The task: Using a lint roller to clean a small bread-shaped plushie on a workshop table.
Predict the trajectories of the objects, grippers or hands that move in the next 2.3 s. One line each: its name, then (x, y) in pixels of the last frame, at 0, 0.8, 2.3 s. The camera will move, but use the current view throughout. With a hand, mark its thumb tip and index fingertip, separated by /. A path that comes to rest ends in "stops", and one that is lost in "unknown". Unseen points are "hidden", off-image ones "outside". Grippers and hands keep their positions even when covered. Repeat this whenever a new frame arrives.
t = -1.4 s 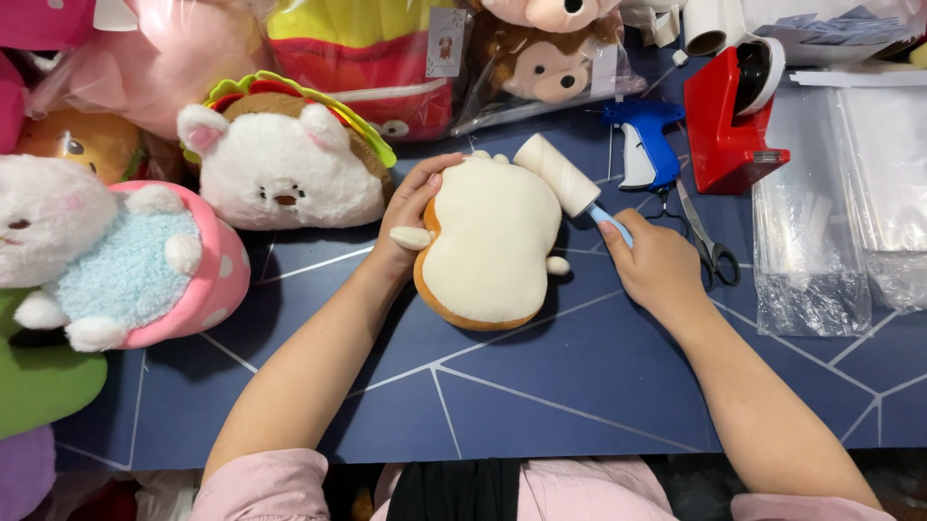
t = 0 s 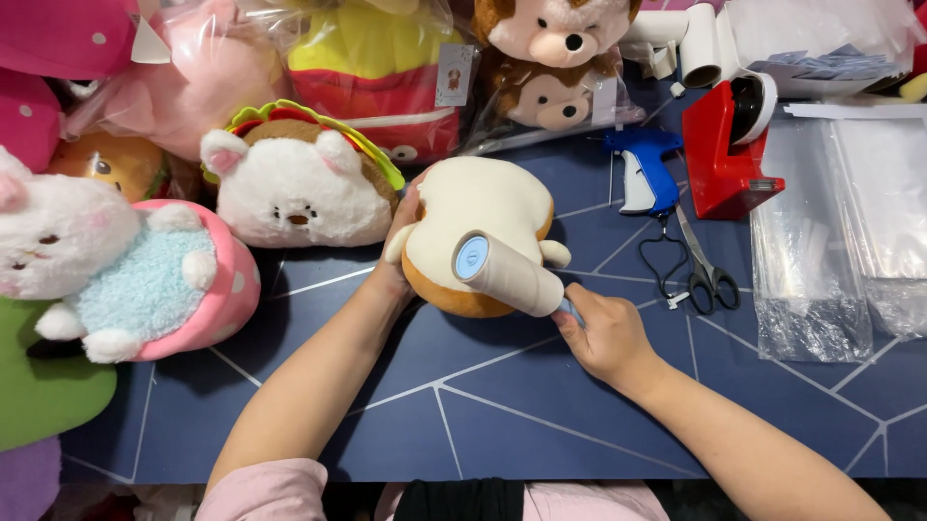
bread-shaped plushie: (478, 229) (468, 251) (461, 264)
lint roller with blue handle: (521, 281) (560, 260) (559, 206)
left hand: (420, 180)/(443, 157) (414, 176)/(458, 169) (421, 171)/(463, 183)
right hand: (559, 316)/(568, 316) (590, 309)/(601, 279) (591, 256)/(594, 235)

